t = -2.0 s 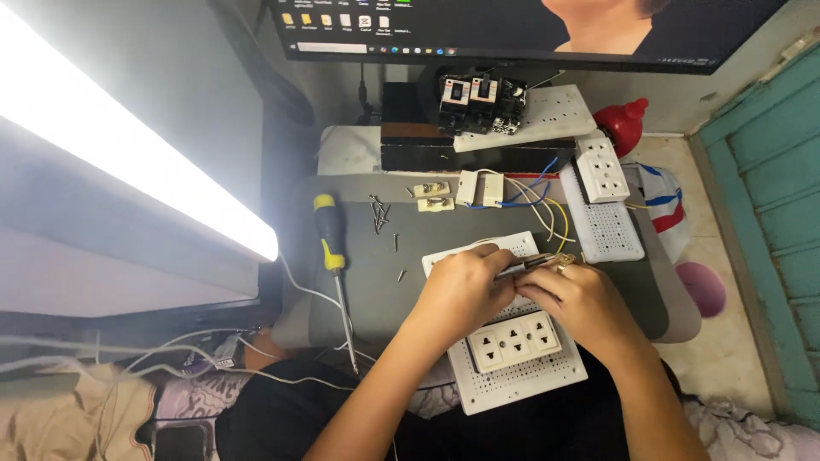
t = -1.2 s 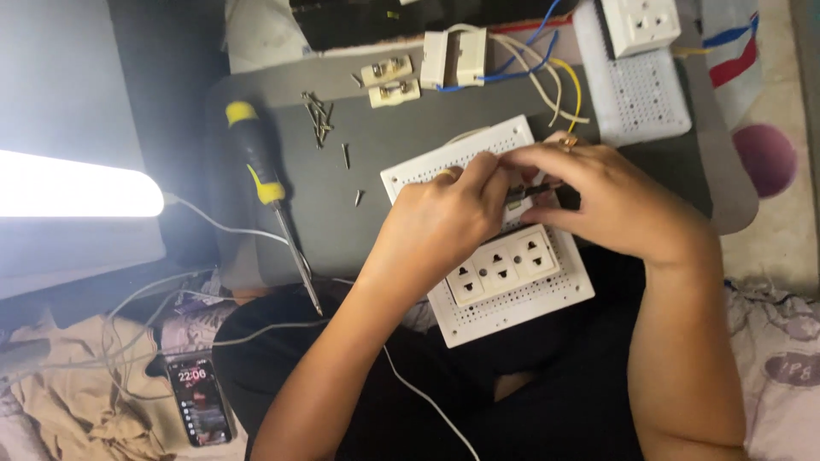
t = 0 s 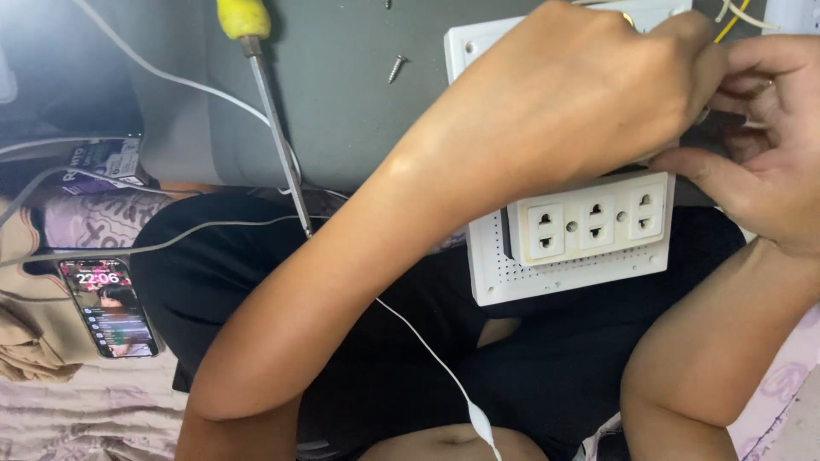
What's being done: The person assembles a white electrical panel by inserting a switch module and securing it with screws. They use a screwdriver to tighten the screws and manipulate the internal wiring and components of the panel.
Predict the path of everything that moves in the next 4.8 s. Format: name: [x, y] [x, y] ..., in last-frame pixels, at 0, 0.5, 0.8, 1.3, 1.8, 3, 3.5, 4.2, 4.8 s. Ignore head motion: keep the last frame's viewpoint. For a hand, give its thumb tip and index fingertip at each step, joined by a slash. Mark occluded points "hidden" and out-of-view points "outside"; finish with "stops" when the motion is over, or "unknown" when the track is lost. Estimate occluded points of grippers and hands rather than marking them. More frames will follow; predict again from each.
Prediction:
white perforated electrical panel: [570, 160] [561, 167] [561, 167] [561, 168] [557, 168] [604, 180] [626, 196] [617, 200] [728, 196]
white switch module with green rocker: hidden [655, 144] [656, 145] [664, 137] [663, 135] [683, 159] [683, 173] [660, 181] [790, 179]
small black screwdriver with blue cap: hidden [695, 119] [696, 118] [699, 106] [697, 94] [637, 121] [651, 164] [640, 192] [483, 68]
left hand: [649, 51]/[652, 73] [610, 48]/[607, 106] [593, 37]/[601, 116] [598, 34]/[608, 104] [588, 34]/[598, 100] [671, 213]/[670, 98] [661, 180]/[674, 147] [613, 201]/[643, 170] [472, 89]/[466, 72]
right hand: [651, 160]/[721, 61] [661, 164]/[723, 60] [670, 160]/[723, 52] [687, 155]/[732, 67] [689, 150]/[721, 66] [693, 206]/[721, 120] [692, 194]/[700, 117] [645, 220]/[664, 125] [749, 231]/outside

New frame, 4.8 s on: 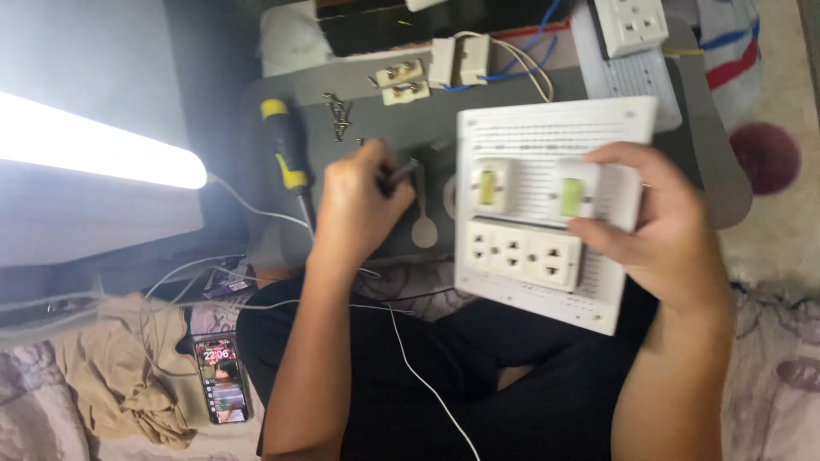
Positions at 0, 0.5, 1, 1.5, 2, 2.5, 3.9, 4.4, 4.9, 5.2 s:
white perforated electrical panel: [546, 211] [561, 208] [569, 234] [553, 239] [555, 235] [569, 236] [567, 236] [518, 263] [527, 268] [542, 269]
white switch module with green rocker: [573, 195] [574, 186] [559, 213] [555, 210] [577, 218] [617, 217] [574, 238] [560, 262] [581, 274] [597, 283]
small black screwdriver with blue cap: [398, 175] [420, 175] [442, 175] stops
long metal screw: hidden hidden [403, 170] [403, 170] [403, 170] [403, 170] hidden [535, 215] [556, 220] [577, 229]
left hand: [397, 186]/[388, 179] [413, 183]/[423, 164] [545, 239]/[567, 198] [549, 230]/[578, 184] [547, 301]/[575, 275] outside [412, 200]/[428, 199] [573, 304]/[551, 223] [602, 317]/[570, 234] [625, 327]/[589, 240]
right hand: [570, 229]/[590, 165] [573, 229]/[603, 162] [558, 236]/[579, 181] [556, 248]/[608, 172] [577, 233]/[612, 168] [623, 229]/[637, 143] [566, 274]/[638, 217] [560, 282]/[589, 184] [588, 303]/[608, 182] [604, 320]/[627, 184]

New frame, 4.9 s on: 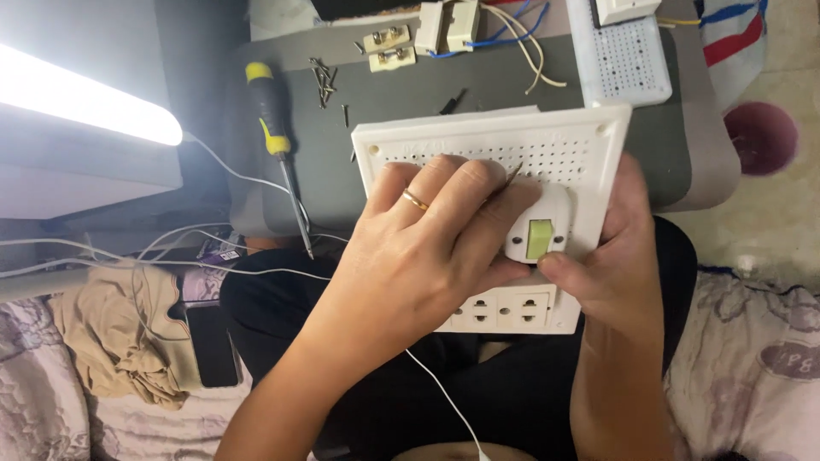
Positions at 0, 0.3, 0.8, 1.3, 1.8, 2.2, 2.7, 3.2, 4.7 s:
white perforated electrical panel: [487, 224] [499, 223] [507, 219] [504, 217] [497, 218] [498, 216] [507, 218] [504, 214] [496, 204]
white switch module with green rocker: [539, 230] [552, 237] [561, 234] [556, 233] [547, 232] [551, 229] [566, 232] [562, 227] [556, 199]
long metal screw: [514, 173] [530, 178] [534, 172] [530, 168] [522, 167] [522, 164] [542, 168] [541, 163] hidden
left hand: [550, 268]/[525, 185] [565, 273]/[539, 188] [573, 273]/[545, 185] [571, 269]/[543, 180] [562, 267]/[525, 186] [566, 263]/[532, 180] [580, 268]/[550, 178] [576, 269]/[551, 173] [481, 230]/[488, 168]
right hand: [545, 260]/[580, 143] [559, 276]/[596, 144] [568, 275]/[609, 137] [562, 268]/[611, 137] [558, 276]/[598, 139] [563, 266]/[604, 134] [575, 264]/[608, 130] [572, 261]/[599, 136] [556, 225]/[599, 122]

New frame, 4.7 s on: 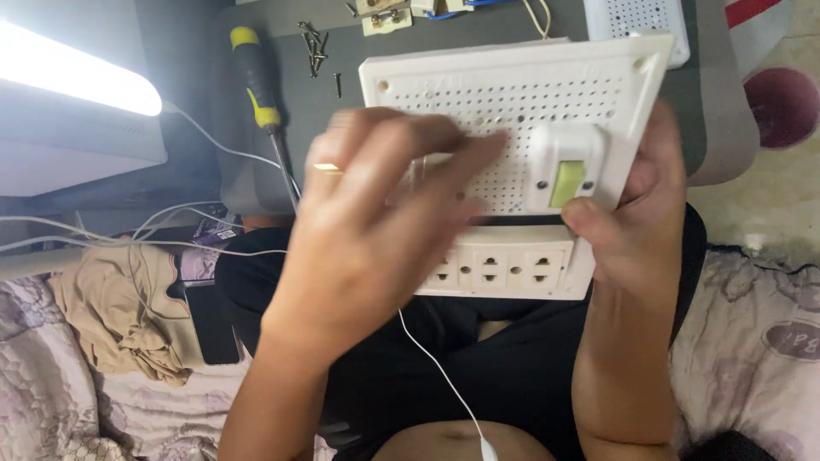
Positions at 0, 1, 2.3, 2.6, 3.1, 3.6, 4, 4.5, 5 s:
white perforated electrical panel: [502, 179] [483, 190] [509, 187] [523, 178] [534, 180] [537, 176] [535, 172] [529, 170] [535, 160]
white switch module with green rocker: [568, 173] [532, 193] [563, 204] [585, 199] [596, 202] [598, 194] [599, 189] [591, 189] [588, 176]
long metal screw: hidden [511, 131] [558, 130] [580, 124] [591, 123] [595, 119] [586, 126] [581, 124] [551, 151]
left hand: [486, 207]/[495, 137] [534, 233]/[518, 140] [571, 240]/[556, 140] [566, 166]/[565, 141] [566, 157]/[579, 141] [585, 156]/[593, 122] [558, 151]/[577, 131] [557, 158]/[575, 135] [536, 206]/[553, 166]
right hand: [567, 201]/[618, 87] [553, 184]/[565, 107] [630, 178]/[621, 102] [650, 170]/[618, 92] [605, 234]/[639, 92] [579, 216]/[634, 98] [585, 219]/[651, 73] [570, 211]/[641, 77] [567, 199]/[654, 73]

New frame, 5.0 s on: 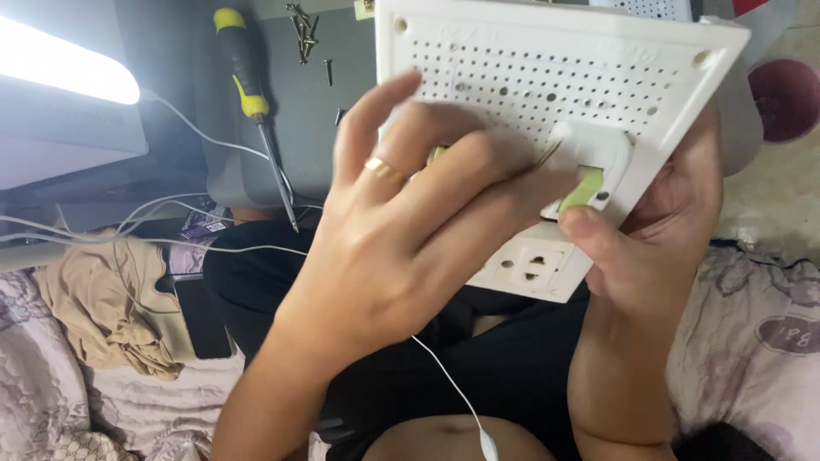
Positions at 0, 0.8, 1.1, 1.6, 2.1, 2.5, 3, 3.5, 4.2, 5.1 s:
white perforated electrical panel: [532, 158] [555, 123] [547, 127] [560, 119] [580, 115] [611, 116] [513, 157] [526, 155] [536, 153] [536, 153]
white switch module with green rocker: [587, 175] [555, 181] [550, 180] [566, 169] [609, 135] [648, 128] [548, 152] [544, 167] [546, 173] [544, 175]
small black screwdriver with blue cap: hidden [411, 111] [411, 111] [411, 111] [411, 111] [411, 111] [378, 208] [469, 279] [476, 270] [479, 292]
long metal screw: [550, 152] [553, 219] hidden hidden hidden hidden hidden hidden hidden hidden
left hand: [533, 212]/[552, 168] [547, 239]/[532, 231] [549, 242]/[548, 219] [567, 207]/[538, 208] [313, 88]/[321, 85] [414, 123]/[390, 122] [368, 218]/[353, 216] [444, 264]/[423, 257] [446, 262]/[425, 259] [452, 270]/[433, 269]
right hand: [565, 200]/[659, 65] [509, 209]/[694, 140] [507, 206]/[676, 111] [526, 188]/[700, 100] [587, 161]/[756, 52] [625, 154]/[792, 52] [532, 184]/[650, 78] [519, 198]/[659, 95] [523, 204]/[667, 111] [521, 210]/[665, 117]

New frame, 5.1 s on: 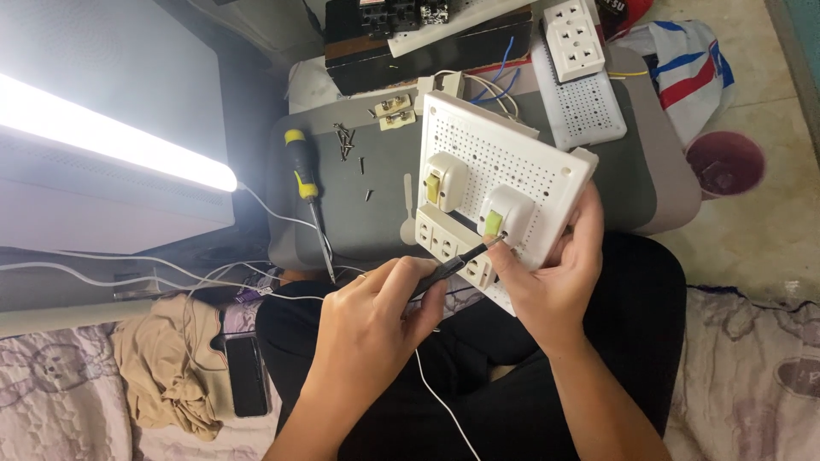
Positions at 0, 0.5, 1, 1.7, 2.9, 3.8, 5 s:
white switch module with green rocker: [502, 216] [497, 223] [501, 227] [502, 228] [491, 237] [498, 235] [492, 240]
small black screwdriver with blue cap: [443, 271] [453, 268] [448, 270] [447, 279] [428, 297] [428, 296] [406, 302]
left hand: [440, 280]/[426, 278] [446, 279]/[439, 271] [450, 284]/[439, 264] [449, 290]/[439, 276] [433, 295]/[458, 288] [436, 297]/[454, 286] [438, 298]/[440, 292]
right hand: [490, 242]/[571, 174] [488, 248]/[568, 181] [490, 248]/[575, 188] [495, 255]/[576, 186] [484, 258]/[561, 213] [488, 260]/[570, 209] [484, 262]/[558, 205]

